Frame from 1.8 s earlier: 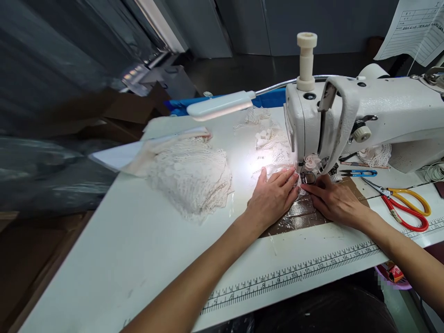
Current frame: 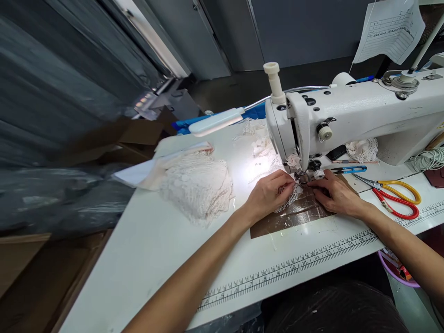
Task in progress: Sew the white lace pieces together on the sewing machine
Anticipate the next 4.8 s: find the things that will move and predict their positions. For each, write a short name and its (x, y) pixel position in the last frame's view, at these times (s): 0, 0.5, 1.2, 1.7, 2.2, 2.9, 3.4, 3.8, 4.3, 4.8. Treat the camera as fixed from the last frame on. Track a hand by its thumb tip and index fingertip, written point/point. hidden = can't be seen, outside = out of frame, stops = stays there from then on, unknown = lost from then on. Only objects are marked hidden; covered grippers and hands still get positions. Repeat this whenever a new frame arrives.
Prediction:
white lace piece: (280, 180) (277, 180) (274, 181) (274, 181) (270, 181) (265, 174) (263, 170) (263, 169) (265, 166) (265, 171)
left hand: (293, 183)/(295, 185) (297, 188)/(297, 190) (295, 194)/(296, 193) (296, 195)/(296, 194) (296, 196)/(296, 195) (294, 197)/(296, 189) (296, 196)/(294, 185) (295, 196)/(295, 181) (293, 188)/(294, 179) (257, 191)/(256, 176)
right hand: (314, 189)/(305, 185) (311, 188)/(301, 186) (312, 184)/(301, 184) (311, 187)/(300, 185) (307, 196)/(296, 191) (306, 194)/(296, 189) (309, 171)/(313, 183) (313, 180)/(314, 186) (316, 181)/(311, 182) (311, 190)/(314, 195)

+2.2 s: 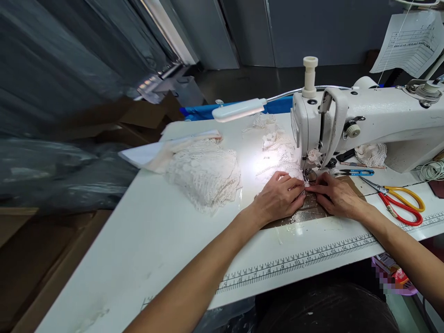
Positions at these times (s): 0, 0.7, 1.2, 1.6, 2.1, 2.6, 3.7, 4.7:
white lace piece: (287, 174) (281, 167) (281, 163) (280, 163) (282, 159) (284, 162) stops
left hand: (304, 193)/(304, 192) (302, 193)/(303, 186) (304, 193)/(302, 182) (303, 192)/(303, 179) (302, 185)/(302, 176) (266, 184)/(267, 170) (281, 203)/(282, 200) (283, 203)/(277, 205)
right hand: (314, 194)/(303, 188) (313, 192)/(303, 186) (319, 170)/(320, 182) (323, 178)/(322, 184) (324, 180)/(319, 181) (319, 188)/(319, 194) (322, 190)/(314, 184) (321, 188)/(313, 184)

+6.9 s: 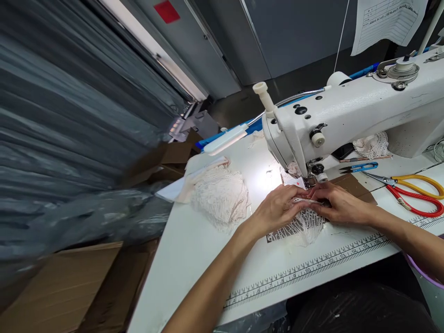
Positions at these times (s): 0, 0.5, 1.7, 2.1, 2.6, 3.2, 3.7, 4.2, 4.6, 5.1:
white lace piece: (298, 220) (292, 224) (290, 206) (290, 205) (288, 206) (287, 205) (288, 202) (291, 205) (289, 202) (290, 200)
left hand: (308, 201)/(308, 198) (295, 192)/(295, 200) (296, 201)/(298, 204) (300, 207)/(304, 210) (301, 210)/(304, 215) (303, 209)/(308, 205) (302, 206)/(304, 209) (295, 217)/(299, 206) (298, 207)/(299, 210) (301, 209)/(301, 211)
right hand: (307, 206)/(305, 206) (304, 217)/(309, 220) (320, 210)/(306, 210) (321, 212)/(307, 213) (320, 212)/(307, 213) (314, 196)/(304, 193) (320, 191)/(307, 189) (309, 194)/(303, 188) (322, 196)/(306, 196) (320, 196)/(305, 196)

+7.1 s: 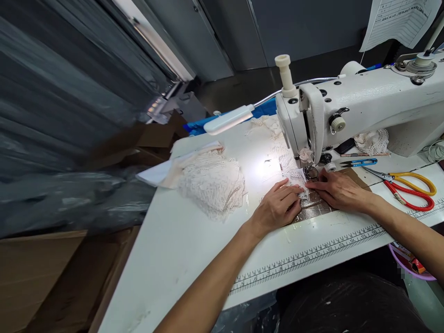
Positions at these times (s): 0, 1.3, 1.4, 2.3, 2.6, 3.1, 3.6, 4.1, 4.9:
white lace piece: (291, 190) (292, 189) (292, 189) (292, 187) (293, 187) (293, 182) (292, 179) (291, 177) (291, 174)
left hand: (299, 197)/(301, 203) (303, 200)/(305, 200) (302, 199)/(303, 197) (303, 200)/(304, 186) (302, 200)/(306, 180) (305, 192)/(307, 181) (302, 188)/(308, 180) (302, 189)/(309, 181) (303, 189)/(307, 185)
right hand: (317, 189)/(304, 184) (319, 194)/(305, 198) (320, 194)/(305, 198) (320, 195)/(305, 197) stops

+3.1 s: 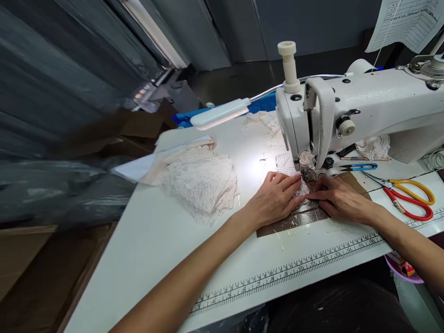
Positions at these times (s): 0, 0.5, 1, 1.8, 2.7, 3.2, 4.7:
white lace piece: (289, 185) (289, 182) (287, 180) (288, 176) (285, 171) stops
left hand: (302, 196)/(304, 185) (299, 192)/(306, 184) (299, 193)/(306, 184) (300, 193)/(305, 189) (302, 184)/(301, 177) (302, 192)/(302, 189) (302, 187)/(303, 189)
right hand: (318, 198)/(303, 199) (317, 197)/(302, 200) (319, 198)/(303, 199) (317, 196)/(302, 198) (316, 190)/(302, 184) (319, 185)/(310, 182) (325, 183)/(310, 182)

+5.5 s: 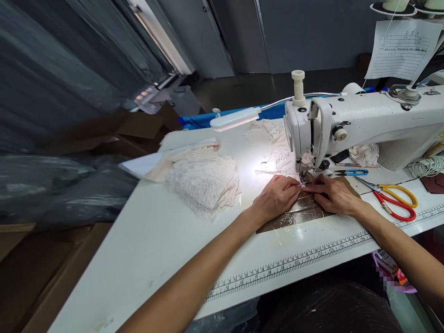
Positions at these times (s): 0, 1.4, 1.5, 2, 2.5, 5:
white lace piece: (283, 172) (280, 168) (281, 168) (277, 165) (277, 165) (270, 169)
left hand: (300, 188)/(299, 190) (297, 195)/(301, 188) (298, 196)/(301, 188) (299, 196)/(301, 185) (297, 193)/(301, 179) (212, 190)/(215, 198)
right hand: (313, 193)/(302, 191) (310, 194)/(300, 189) (310, 193)/(300, 189) (313, 173)/(317, 182) (317, 183)/(313, 182) unknown

